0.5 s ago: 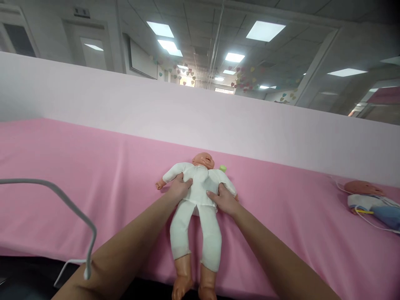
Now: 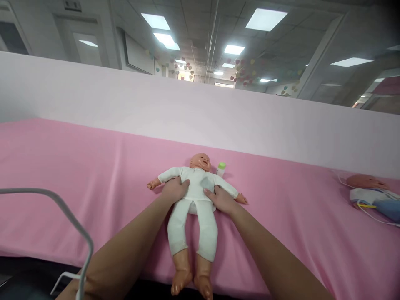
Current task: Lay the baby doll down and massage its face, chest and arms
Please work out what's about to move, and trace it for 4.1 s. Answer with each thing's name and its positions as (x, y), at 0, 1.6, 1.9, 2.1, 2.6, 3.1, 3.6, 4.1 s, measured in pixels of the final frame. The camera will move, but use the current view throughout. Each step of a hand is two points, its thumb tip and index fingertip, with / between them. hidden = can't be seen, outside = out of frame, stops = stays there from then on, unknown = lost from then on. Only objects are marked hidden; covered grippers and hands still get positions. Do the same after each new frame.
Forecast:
left hand: (188, 180)/(183, 185) (197, 160)/(194, 156) (194, 157)/(193, 156) (193, 159)/(193, 156) (195, 158)/(193, 156) (196, 160)/(193, 155) (193, 159)/(193, 156) (196, 160)/(192, 156)
right hand: (204, 189)/(210, 192) (200, 159)/(203, 157) (203, 159)/(203, 156) (202, 160)/(203, 156) (200, 157)/(203, 157) (201, 161)/(204, 156) (203, 159)/(203, 157) (199, 160)/(203, 157)

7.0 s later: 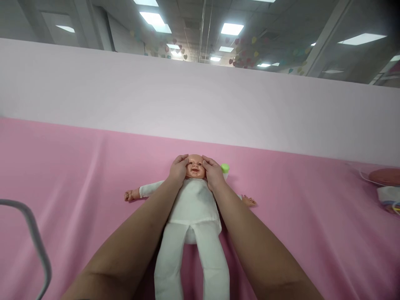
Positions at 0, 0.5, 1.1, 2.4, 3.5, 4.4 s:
left hand: (189, 159)/(189, 156) (194, 160)/(189, 157) (196, 170)/(188, 154) (190, 161)/(187, 155) (193, 163)/(186, 155) (189, 161)/(186, 155)
right hand: (201, 160)/(202, 156) (197, 160)/(202, 157) (194, 173)/(205, 154) (200, 163)/(201, 155) stops

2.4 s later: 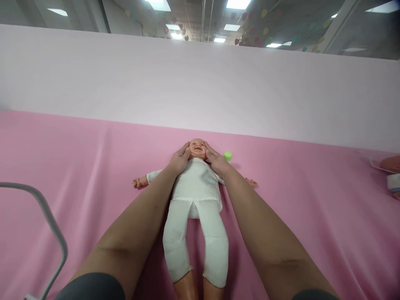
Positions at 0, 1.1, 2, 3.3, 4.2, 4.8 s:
left hand: (192, 148)/(190, 143) (195, 150)/(188, 143) (192, 148)/(189, 143) (198, 154)/(191, 144) (194, 155)/(188, 143) (199, 155)/(192, 146)

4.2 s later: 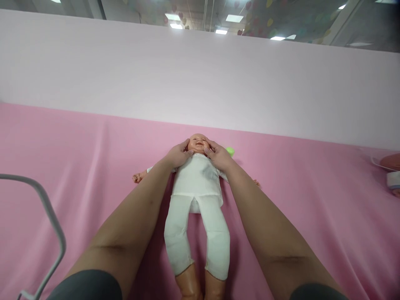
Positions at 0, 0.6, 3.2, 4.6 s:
left hand: (194, 151)/(188, 139) (199, 151)/(192, 142) (215, 136)/(222, 146) (161, 145)/(182, 146)
right hand: (203, 147)/(203, 138) (199, 150)/(203, 139) (228, 154)/(223, 142) (157, 221)/(166, 174)

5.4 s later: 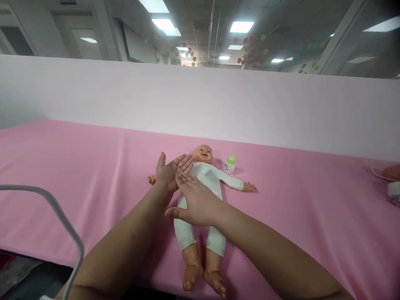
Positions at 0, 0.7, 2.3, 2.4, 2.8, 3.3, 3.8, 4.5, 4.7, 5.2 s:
left hand: (163, 153)/(185, 154) (162, 150)/(185, 154) (182, 156)/(196, 159) unknown
right hand: (163, 214)/(174, 174) (167, 206)/(177, 170) (180, 197)/(184, 167) (188, 196)/(188, 170) (206, 211)/(194, 198) (203, 176)/(205, 166) (207, 181)/(206, 170) (206, 211)/(195, 199) (199, 207)/(192, 190) (208, 182)/(210, 169)

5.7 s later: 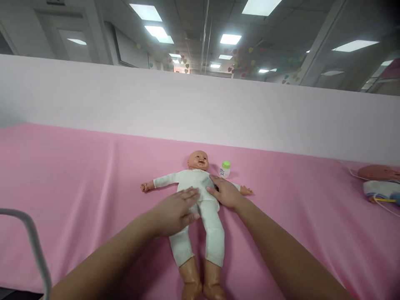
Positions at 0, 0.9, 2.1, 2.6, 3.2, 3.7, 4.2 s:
left hand: (199, 214)/(202, 194) (192, 178)/(191, 171) (185, 178)/(185, 173) (155, 186)/(151, 186) (156, 178)/(151, 174) (154, 176)/(151, 172) (152, 174)/(152, 172)
right hand: (207, 189)/(207, 175) (209, 194)/(206, 179) (223, 191)/(220, 183) (245, 197)/(238, 191) (244, 189)/(245, 185) (243, 184)/(242, 183) (241, 182)/(240, 184)

